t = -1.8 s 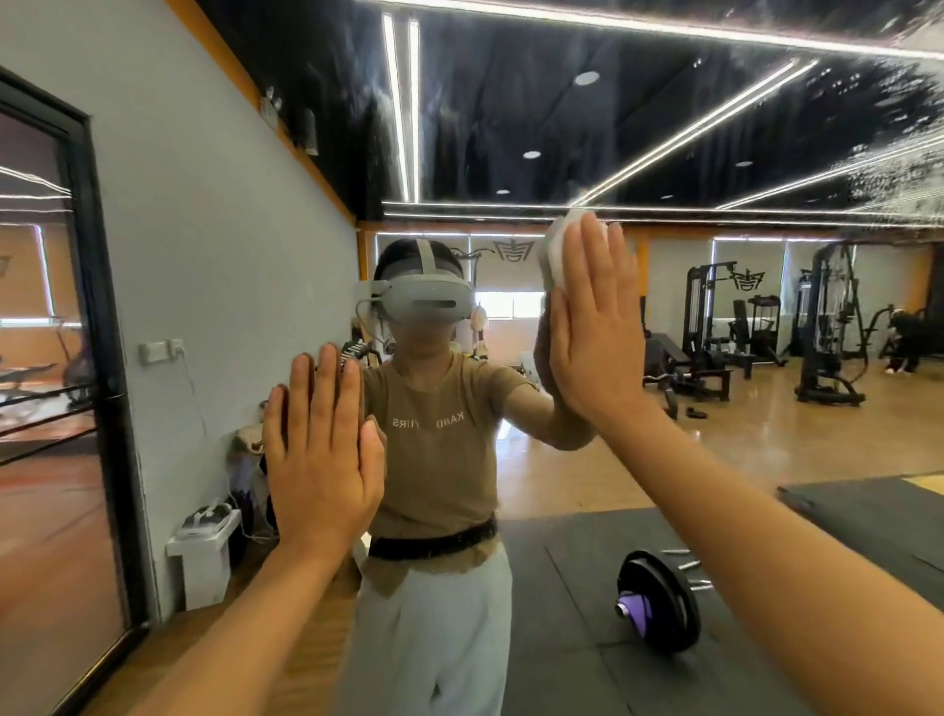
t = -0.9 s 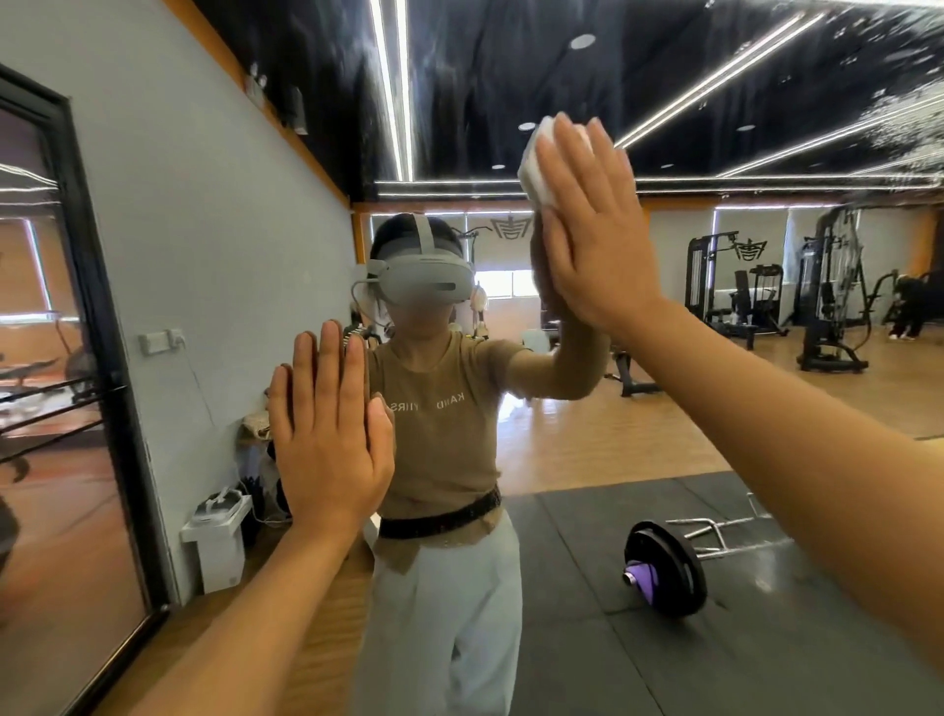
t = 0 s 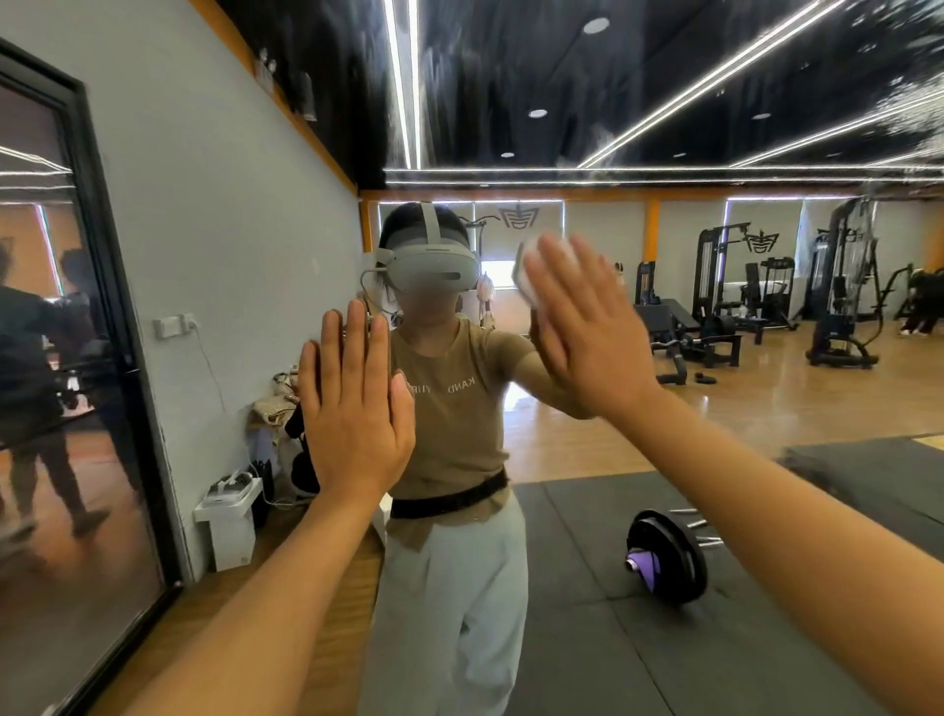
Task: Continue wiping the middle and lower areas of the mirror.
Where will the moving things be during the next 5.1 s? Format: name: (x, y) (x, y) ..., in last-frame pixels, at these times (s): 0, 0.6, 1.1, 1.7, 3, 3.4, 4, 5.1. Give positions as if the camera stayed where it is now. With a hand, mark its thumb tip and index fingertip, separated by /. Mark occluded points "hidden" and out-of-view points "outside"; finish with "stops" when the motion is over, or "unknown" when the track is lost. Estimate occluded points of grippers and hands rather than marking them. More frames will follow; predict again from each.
white wiping cloth: (540, 275) (450, 493) (460, 198) (380, 477) (317, 149) (242, 462) (234, 68) (288, 299)
left hand: (391, 369)/(367, 310) (379, 412)/(370, 346) (239, 481)/(216, 419) (236, 487)/(217, 422) (195, 480)/(176, 411) (168, 482)/(152, 411) (126, 475)/(107, 399) (195, 541)/(164, 468)
right hand: (544, 309)/(540, 247) (483, 517)/(432, 502) (466, 239)/(464, 178) (409, 490)/(358, 478) (322, 186)/(322, 112) (275, 485)/(214, 469) (237, 115)/(232, 37) (298, 344)/(286, 282)

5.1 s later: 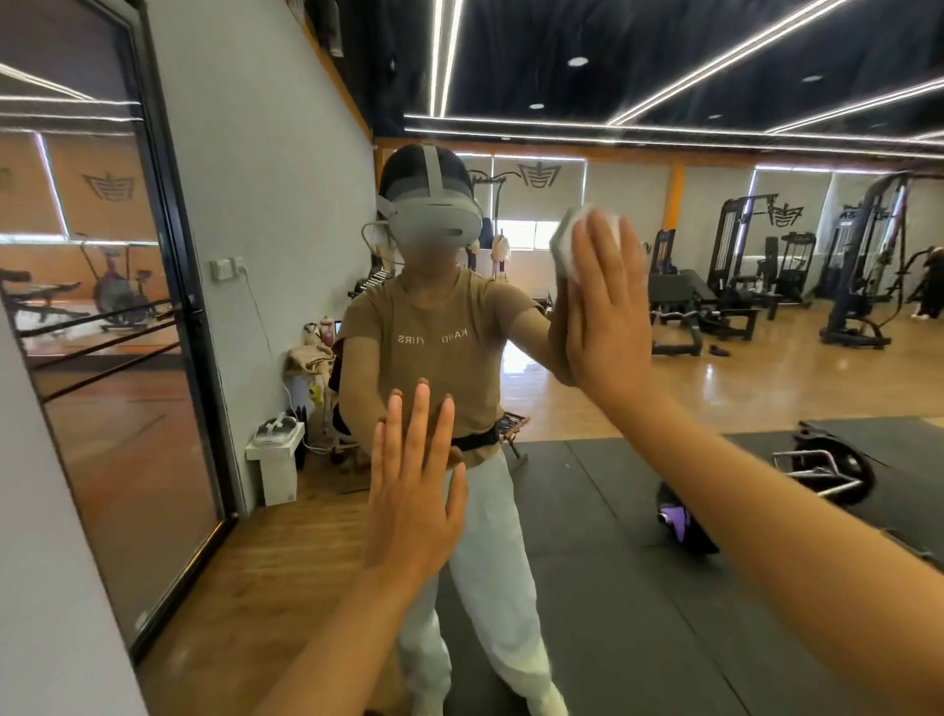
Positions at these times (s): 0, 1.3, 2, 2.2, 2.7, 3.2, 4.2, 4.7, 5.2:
white wiping cloth: (580, 244) (629, 485) (711, 372) (703, 476) (853, 217) (763, 438) (753, 402) (797, 358) (755, 499)
left hand: (457, 458)/(439, 393) (555, 467)/(531, 414) (579, 460)/(528, 414) (606, 457)/(537, 415) (651, 461)/(608, 409) (660, 462)/(632, 412) (653, 465)/(635, 412) (658, 460)/(634, 410) (666, 467)/(636, 408)
right hand: (575, 286)/(589, 228) (659, 512)/(617, 491) (710, 408)/(708, 367) (732, 500)/(696, 484) (847, 255)/(871, 195) (790, 458)/(763, 437) (750, 430)/(766, 390) (784, 387)/(796, 338) (747, 520)/(757, 486)

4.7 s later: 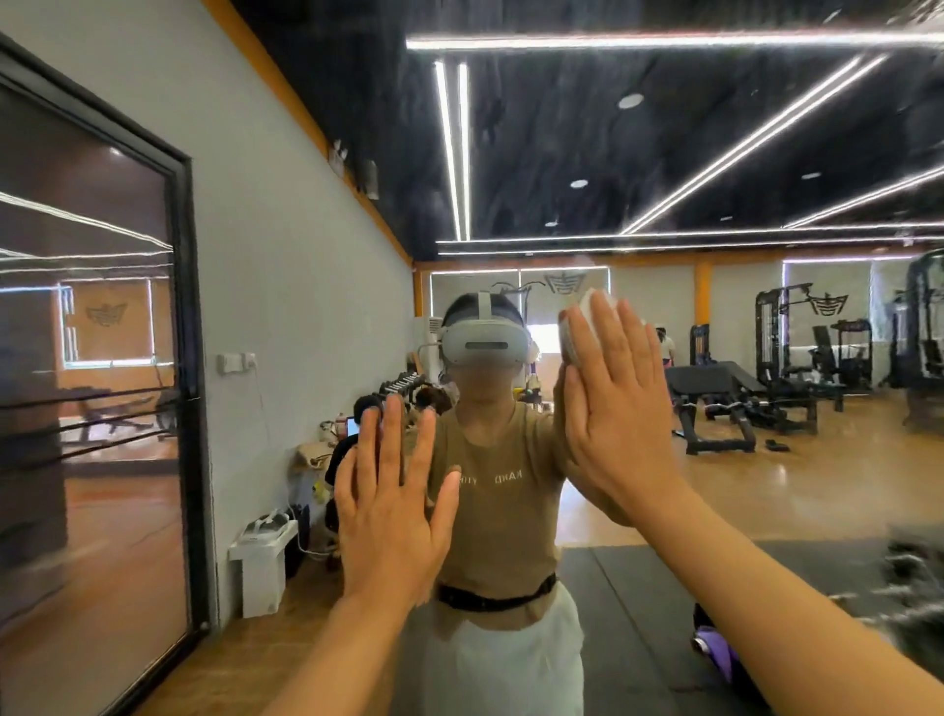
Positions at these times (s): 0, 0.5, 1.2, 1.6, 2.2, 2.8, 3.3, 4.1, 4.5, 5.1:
white wiping cloth: (586, 326) (589, 523) (556, 369) (539, 464) (537, 386) (501, 606) (461, 350) (418, 337) (366, 613) (340, 335)
left hand: (451, 467)/(419, 405) (454, 472)/(421, 402) (447, 479)/(418, 413) (448, 470)/(421, 406) (380, 564)/(352, 498) (355, 582)/(334, 517) (356, 578)/(333, 516) (354, 579)/(336, 516) (283, 579)/(251, 512) (280, 578)/(251, 516)
right hand: (578, 363)/(581, 303) (589, 557)/(584, 502) (555, 394)/(560, 339) (539, 505)/(536, 449) (539, 414)/(536, 356) (506, 653)/(483, 602) (462, 373)/(464, 318) (428, 356)/(421, 301) (386, 652)/(339, 617) (349, 356)/(334, 301)

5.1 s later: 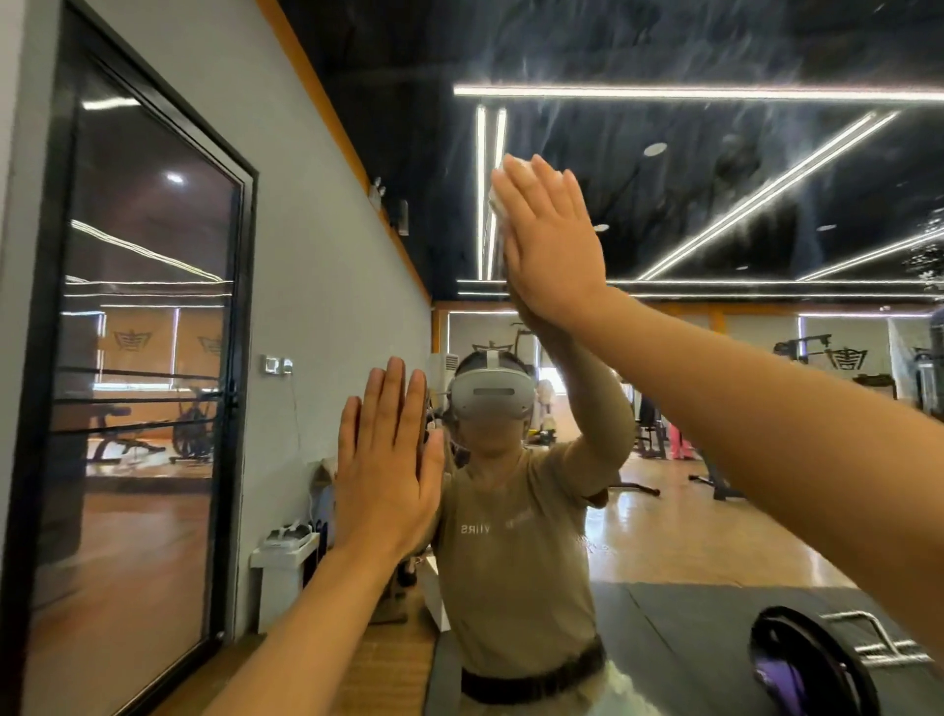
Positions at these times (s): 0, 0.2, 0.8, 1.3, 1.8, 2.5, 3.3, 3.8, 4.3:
white wiping cloth: (507, 199) (461, 317) (542, 243) (509, 600) (520, 316) (506, 512) (592, 671) (664, 362) (701, 639)
left hand: (434, 429)/(410, 366) (425, 426)/(411, 368) (421, 430)/(407, 371) (435, 526)/(426, 458) (422, 567)/(415, 501) (416, 569)/(410, 504) (515, 607)/(495, 542) (515, 605)/(496, 538) (647, 663)/(610, 591)
right hand: (514, 219)/(506, 166) (475, 347)/(452, 299) (552, 268)/(536, 223) (533, 639)/(481, 612) (531, 351)/(520, 300) (545, 529)/(497, 498) (622, 700)/(572, 681) (668, 400)/(661, 344) (743, 671)/(679, 640)

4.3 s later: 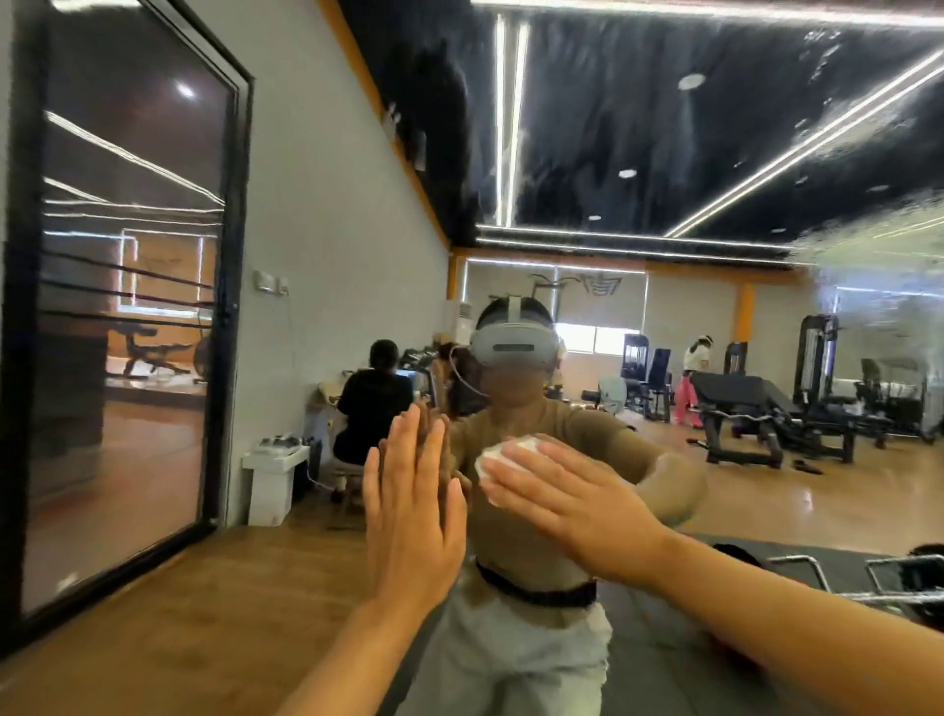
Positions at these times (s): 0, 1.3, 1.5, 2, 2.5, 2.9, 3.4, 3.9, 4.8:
white wiping cloth: (507, 462) (636, 321) (580, 457) (558, 537) (550, 547) (522, 651) (521, 528) (484, 557) (423, 549)
left hand: (454, 476)/(435, 417) (523, 441)/(505, 384) (523, 449)/(500, 385) (461, 608)/(456, 535) (451, 620)/(447, 551) (451, 623)/(449, 553) (396, 657)/(350, 579) (363, 678)/(331, 584) (315, 688)/(313, 603)
right hand: (537, 488)/(489, 462) (611, 360)/(613, 305) (563, 505)/(560, 447) (590, 576)/(544, 529) (547, 593)/(534, 538) (551, 685)/(502, 655) (520, 565)/(516, 512) (513, 601)/(474, 551) (448, 587)/(416, 538)

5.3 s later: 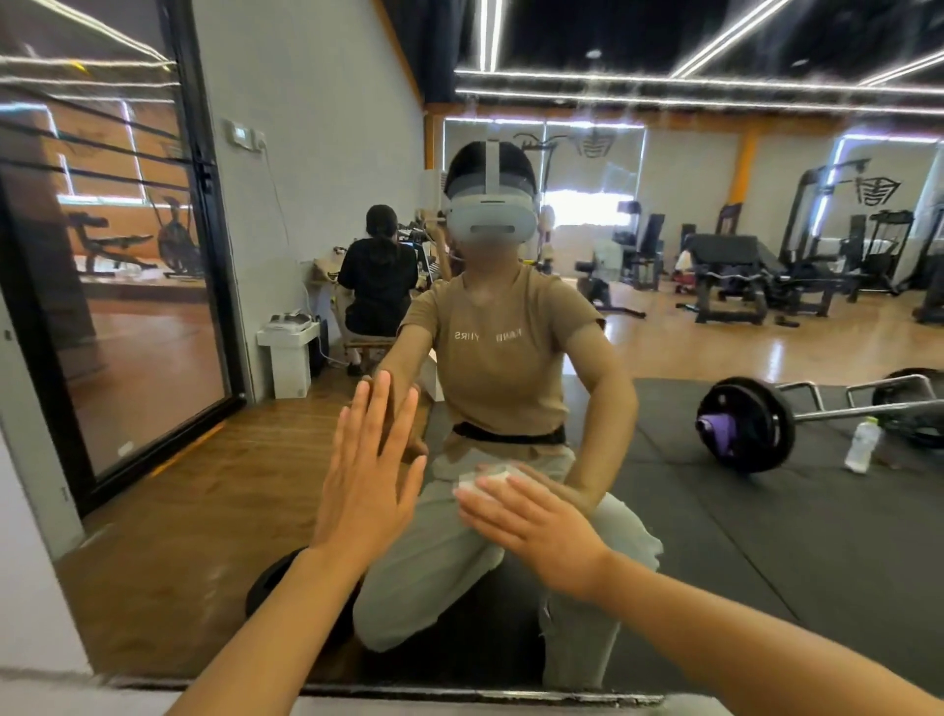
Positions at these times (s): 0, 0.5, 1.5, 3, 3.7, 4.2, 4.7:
white wiping cloth: (482, 484) (565, 206) (512, 171) (463, 541) (590, 459) (652, 443) (650, 535)
left hand: (422, 450)/(403, 380) (405, 458)/(397, 391) (389, 464)/(379, 406) (396, 491)/(358, 430) (518, 532)/(498, 474) (580, 561)/(548, 509) (598, 566)/(558, 518)
right hand: (518, 524)/(462, 496) (576, 249)/(565, 180) (524, 205)/(517, 136) (500, 573)/(446, 549) (592, 501)/(568, 457) (690, 458)/(643, 435) (669, 569)/(634, 545)

